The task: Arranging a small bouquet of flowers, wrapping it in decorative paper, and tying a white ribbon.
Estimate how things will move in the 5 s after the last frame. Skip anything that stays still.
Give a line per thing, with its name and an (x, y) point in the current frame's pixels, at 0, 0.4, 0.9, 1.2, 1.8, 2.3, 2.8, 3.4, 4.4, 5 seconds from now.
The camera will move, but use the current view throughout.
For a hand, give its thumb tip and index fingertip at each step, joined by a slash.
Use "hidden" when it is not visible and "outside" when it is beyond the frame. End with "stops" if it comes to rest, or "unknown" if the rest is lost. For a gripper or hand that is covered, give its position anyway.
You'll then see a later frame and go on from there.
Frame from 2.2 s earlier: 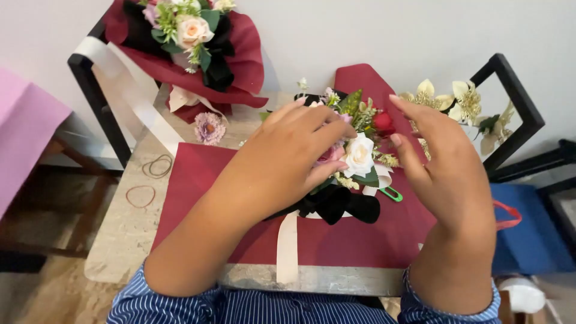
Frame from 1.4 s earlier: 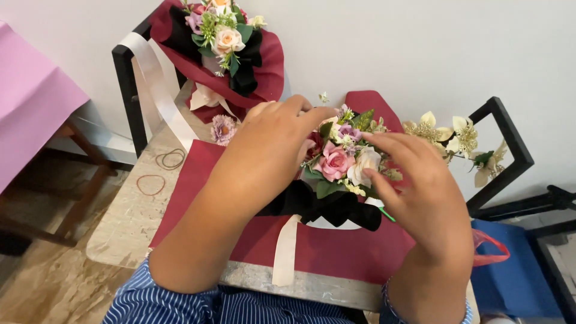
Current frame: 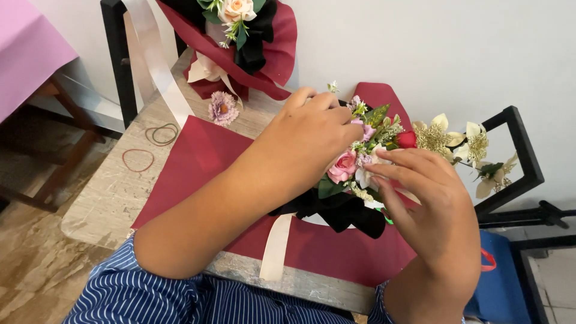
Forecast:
small flower bouquet in black wrapping: (345, 167) (343, 172) (342, 177) (341, 180) (340, 183) (341, 183) (344, 180) (346, 177) (346, 180) (343, 184)
left hand: (327, 139)/(342, 148) (333, 137)/(345, 148) (333, 137)/(340, 152) (338, 138)/(343, 144) (337, 141)/(344, 153) (345, 143)/(383, 120) (338, 155)/(363, 133) (362, 159)/(349, 155) (358, 152)/(353, 154) (358, 154)/(348, 159)
right hand: (377, 177)/(369, 168) (370, 169)/(372, 160) (380, 162)/(382, 164) (357, 183)/(359, 182) (373, 159)/(381, 151) (377, 158)/(373, 143) (356, 166)/(362, 158) (381, 160)/(380, 156) (377, 165)/(376, 166) (369, 164)/(376, 169)

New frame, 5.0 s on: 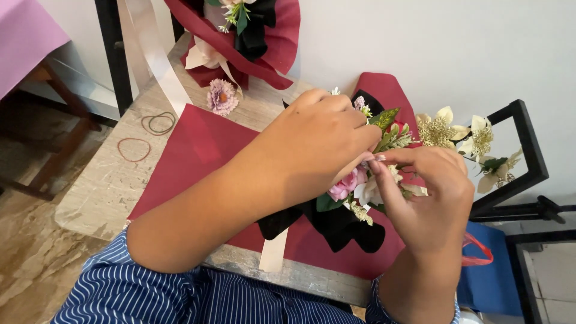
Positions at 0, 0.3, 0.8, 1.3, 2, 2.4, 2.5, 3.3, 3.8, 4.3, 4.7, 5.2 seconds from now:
small flower bouquet in black wrapping: (347, 177) (348, 178) (349, 176) (346, 178) (332, 182) stops
left hand: (364, 147)/(353, 152) (374, 160)/(352, 147) (360, 152)/(352, 148) (363, 155)/(354, 152) (348, 124)/(364, 113) (347, 129)/(365, 121) (345, 132)/(367, 123) (341, 133)/(362, 126) (324, 136)/(364, 131) (332, 141)/(367, 128) (329, 131)/(362, 129) (328, 132)/(363, 130)
right hand: (374, 157)/(382, 162) (380, 158)/(384, 158) (375, 161)/(379, 154) (365, 162)/(375, 156) (356, 181)/(359, 180) (356, 178)/(362, 178) (355, 177)/(362, 176) (357, 175)/(364, 173) (358, 174)/(365, 173) (342, 188)/(360, 174) (350, 188)/(363, 177) (358, 183)/(366, 173)

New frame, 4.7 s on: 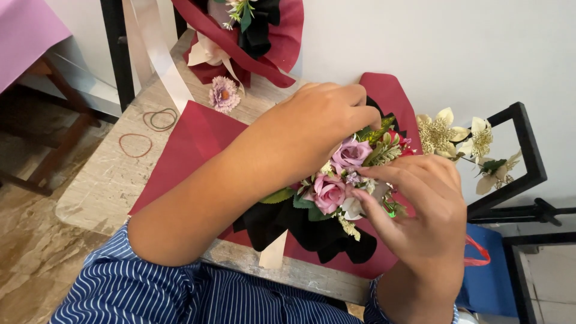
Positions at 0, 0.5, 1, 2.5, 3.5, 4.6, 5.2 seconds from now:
small flower bouquet in black wrapping: (333, 181) (334, 181) (333, 181) (342, 169) (347, 170) (348, 173) (349, 175)
left hand: (332, 131)/(366, 130) (331, 132)/(366, 131) (328, 134)/(365, 130) (352, 154)/(344, 144) (344, 148)/(352, 157) (367, 157)/(346, 158) (362, 158)/(348, 158)
right hand: (353, 187)/(365, 177) (360, 183)/(369, 174) (369, 181)/(369, 174) (386, 166)/(391, 152) (380, 166)/(386, 165) (384, 161)/(386, 161) (385, 170)/(386, 176)

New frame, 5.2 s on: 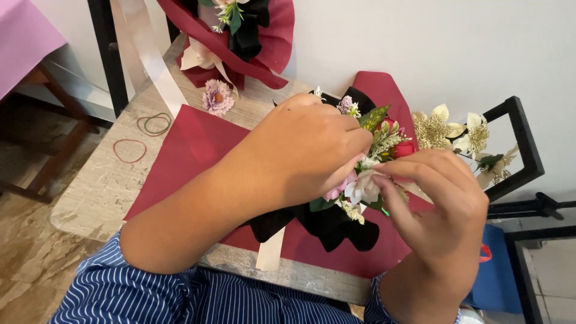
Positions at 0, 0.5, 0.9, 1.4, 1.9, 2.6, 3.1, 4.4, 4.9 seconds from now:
small flower bouquet in black wrapping: (342, 175) (342, 171) (343, 157) (343, 152) (348, 156) (367, 161) (354, 148) (359, 152) (362, 149)
left hand: (355, 157)/(341, 157) (348, 145)/(337, 154) (334, 144)/(346, 138) (336, 139)/(349, 128) (340, 162)/(352, 140) (353, 147)/(382, 135) (305, 129)/(315, 131) (314, 122)/(341, 116) (294, 137)/(327, 123)
right hand: (378, 168)/(379, 174) (403, 165)/(405, 171) (381, 178)/(377, 164) (380, 163)/(384, 154) (381, 170)/(382, 173) (390, 188)/(394, 187) (397, 169)/(397, 167) (409, 172)/(397, 164) (423, 164)/(402, 162)

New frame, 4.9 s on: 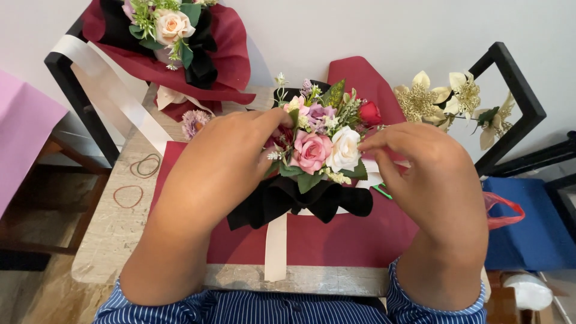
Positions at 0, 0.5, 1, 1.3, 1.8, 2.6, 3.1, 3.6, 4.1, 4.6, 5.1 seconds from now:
small flower bouquet in black wrapping: (313, 148) (313, 150) (312, 155) (315, 147) (303, 179) (304, 169) (309, 156) (316, 167) (310, 185) (307, 210) (289, 203)
left hand: (250, 152)/(280, 129) (252, 157)/(275, 130) (259, 159)/(280, 134) (259, 159)/(296, 123) (290, 219)/(298, 196) (298, 228)/(296, 194) (191, 185)/(221, 176) (247, 188)/(245, 164) (225, 214)/(224, 189) (220, 240)/(220, 215) (228, 245)/(226, 219)
right hand: (384, 145)/(362, 149) (368, 136)/(366, 114) (343, 172)/(342, 155) (338, 181)/(336, 158) (322, 224)/(320, 198) (379, 182)/(371, 170) (314, 168)/(325, 138) (322, 172)/(332, 142) (328, 184)/(336, 151) (349, 221)/(356, 183) (318, 192)/(326, 148)

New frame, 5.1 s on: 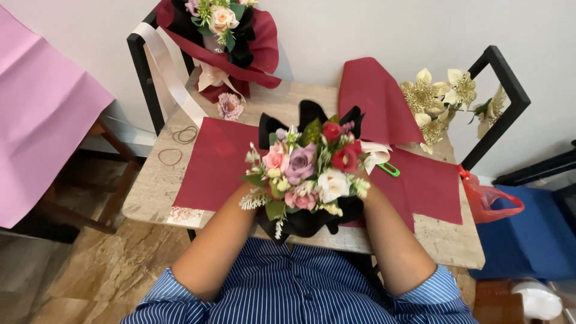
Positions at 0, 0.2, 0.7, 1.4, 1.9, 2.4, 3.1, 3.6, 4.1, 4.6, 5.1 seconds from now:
small flower bouquet in black wrapping: (306, 169) (316, 159) (256, 132) (291, 156) (298, 126) (306, 121) (315, 123) stops
white ribbon strip: (374, 155) (374, 155) (374, 155) (374, 155) (374, 155) (374, 155) (374, 155) (362, 188) (373, 144) (313, 229) (328, 196)
left hand: (247, 215)/(247, 193) (249, 215)/(248, 192) (261, 211)/(258, 189) (269, 215)/(262, 191) (307, 182)/(295, 158) (300, 174)/(277, 140) (290, 171)/(282, 155) (311, 202)/(304, 194) (222, 188)/(234, 186) (262, 208)/(262, 203) (285, 217)/(265, 201)
right hand: (331, 166)/(338, 132) (330, 166)/(338, 129) (309, 179)/(319, 138) (312, 159)/(324, 133) (321, 118)/(321, 98) (334, 100)/(332, 81) (373, 131)/(376, 123) (407, 129)/(411, 125) (538, 112)/(550, 128) (400, 207)/(384, 172) (375, 194)/(383, 197)

